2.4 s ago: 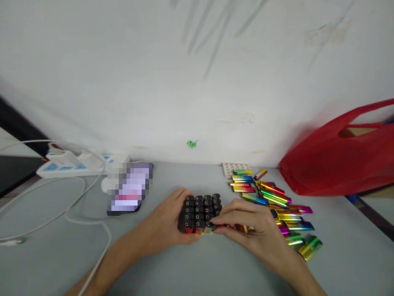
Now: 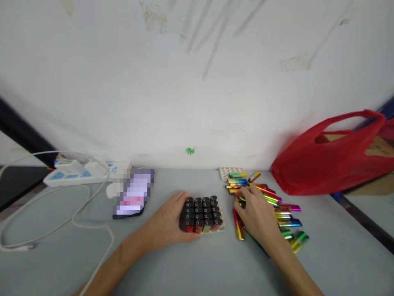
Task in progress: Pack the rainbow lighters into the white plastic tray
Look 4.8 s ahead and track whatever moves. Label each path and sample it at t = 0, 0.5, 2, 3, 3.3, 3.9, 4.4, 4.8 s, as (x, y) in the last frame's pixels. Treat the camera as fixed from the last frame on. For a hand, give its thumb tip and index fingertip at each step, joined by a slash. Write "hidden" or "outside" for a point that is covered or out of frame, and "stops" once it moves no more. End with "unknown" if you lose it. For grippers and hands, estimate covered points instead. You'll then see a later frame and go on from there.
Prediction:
blue and gold lighter: (243, 200) (249, 199) (237, 191) (241, 191) (241, 198) (235, 195) (243, 204) (238, 206)
right hand: (240, 199)/(237, 197) (245, 200)/(239, 195) (237, 189)/(240, 189) (243, 185)/(243, 188) (239, 188)/(232, 192) (235, 191)/(233, 188) (241, 187)/(245, 213) (234, 194)/(240, 217)

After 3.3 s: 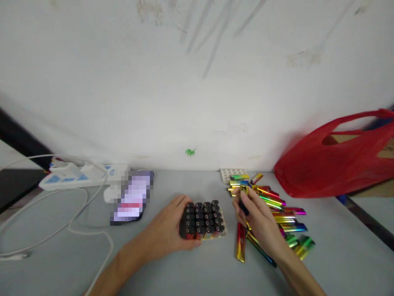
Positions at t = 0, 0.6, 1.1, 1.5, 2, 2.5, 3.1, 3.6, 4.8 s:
blue and gold lighter: (243, 202) (238, 198) (249, 210) (240, 209) (240, 212) (229, 208) (233, 206) (226, 206) (220, 205)
right hand: (241, 192)/(234, 196) (238, 196)/(235, 192) (244, 192)/(248, 220) (237, 199)/(242, 223) (236, 199)/(242, 223) (228, 201)/(224, 210) (223, 205)/(217, 203) (224, 208)/(219, 201) (245, 200)/(245, 196)

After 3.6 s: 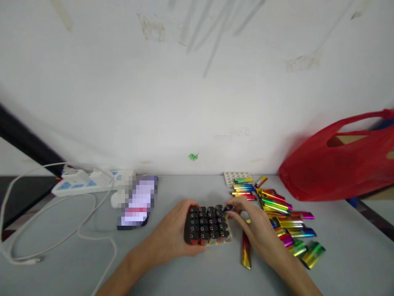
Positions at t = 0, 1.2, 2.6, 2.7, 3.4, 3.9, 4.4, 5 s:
red and gold lighter: (247, 198) (249, 201) (248, 211) (249, 211) (246, 210) (232, 209) (230, 214) (225, 214)
left hand: (201, 251)/(201, 216) (199, 252)/(201, 216) (205, 268)/(207, 203) (207, 272)/(207, 201) (207, 274)/(212, 205) (203, 261)/(212, 201) (204, 262)/(210, 202) (205, 264)/(211, 204)
right hand: (229, 212)/(224, 206) (250, 204)/(250, 200) (246, 197)/(252, 229) (246, 198)/(253, 229) (246, 198)/(249, 228) (232, 213)/(230, 221) (227, 224)/(223, 221) (243, 218)/(237, 214)

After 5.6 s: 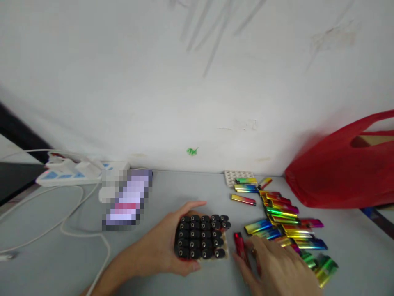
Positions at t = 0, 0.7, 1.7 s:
white plastic tray packed with lighters: (201, 238) (196, 229) (197, 229)
red and gold lighter: (242, 250) (242, 218) (240, 225)
left hand: (198, 275)/(208, 204) (194, 252)/(198, 194) (196, 252)/(196, 194)
right hand: (244, 249)/(250, 252) (234, 196)/(230, 207) (237, 211)/(245, 240)

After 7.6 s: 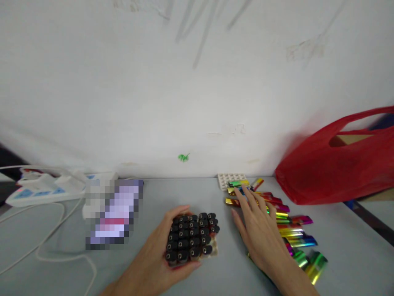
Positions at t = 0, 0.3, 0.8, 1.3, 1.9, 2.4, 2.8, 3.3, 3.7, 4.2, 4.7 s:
blue and gold lighter: (237, 197) (237, 198) (235, 209) (237, 211) (248, 212) (243, 225) (240, 226) (235, 224) (222, 236) (219, 239) (218, 241)
right hand: (236, 209)/(235, 191) (253, 215)/(234, 196) (236, 210)/(233, 207) (235, 211)/(232, 211) (245, 204)/(240, 219) (241, 209)/(249, 244) (238, 207)/(245, 243) (236, 209)/(228, 233) (217, 239)/(210, 232) (217, 245)/(215, 240) (218, 245)/(217, 243)

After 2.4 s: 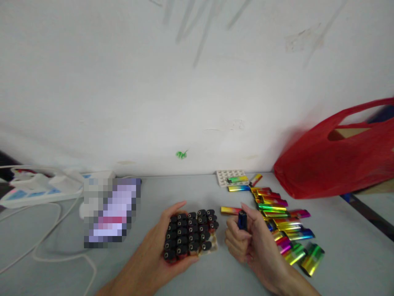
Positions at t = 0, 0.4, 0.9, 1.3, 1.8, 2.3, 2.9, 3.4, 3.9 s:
blue and gold lighter: (242, 220) (239, 221) (234, 219) (221, 232) (218, 235) (217, 237) (215, 234) stops
blue and gold lighter: (239, 188) (239, 188) (239, 188) (239, 188) (239, 188) (239, 188) (236, 188) (228, 209) (227, 214)
pink and gold lighter: (232, 210) (232, 210) (232, 210) (232, 210) (232, 210) (232, 210) (232, 210) (228, 222) (229, 227)
right hand: (239, 204)/(248, 239) (236, 202)/(243, 238) (235, 204)/(226, 229) (215, 234)/(209, 228) (216, 240)/(214, 235) (217, 241)/(215, 239) (234, 207)/(232, 189) (231, 210)/(228, 205) (228, 215)/(231, 214)

